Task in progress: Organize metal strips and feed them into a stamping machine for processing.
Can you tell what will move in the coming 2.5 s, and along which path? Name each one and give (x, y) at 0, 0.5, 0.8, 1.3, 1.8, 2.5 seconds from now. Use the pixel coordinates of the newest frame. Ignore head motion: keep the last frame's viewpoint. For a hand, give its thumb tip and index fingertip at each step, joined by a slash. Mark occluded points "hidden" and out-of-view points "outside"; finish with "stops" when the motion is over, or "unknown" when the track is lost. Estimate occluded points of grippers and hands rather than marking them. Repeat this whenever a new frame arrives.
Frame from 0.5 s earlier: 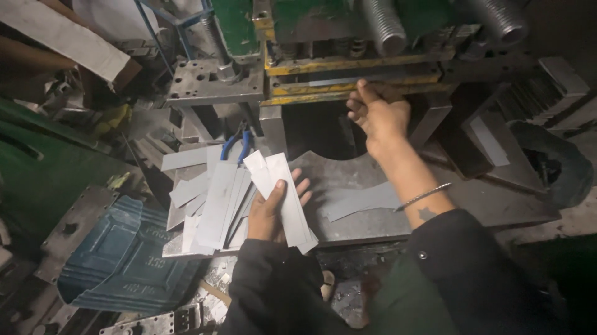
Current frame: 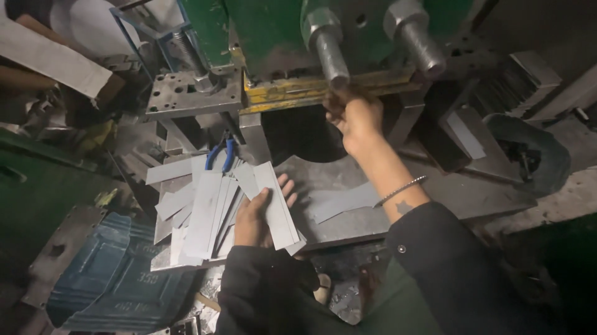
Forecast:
grey metal strip: (316, 87) (321, 86) (340, 166) (342, 198) stops
grey metal strip: hidden hidden hidden (283, 200) (310, 178) (314, 89)
left hand: (265, 187)/(265, 178) (266, 197)/(262, 177) (268, 193)/(265, 178) (286, 196)/(273, 185) (275, 187)/(269, 183) (270, 189)/(267, 181)
right hand: (340, 86)/(344, 87) (339, 87)/(334, 88) (346, 171)/(344, 176) (308, 199)/(310, 200) (317, 179)/(318, 177) (334, 94)/(338, 90)

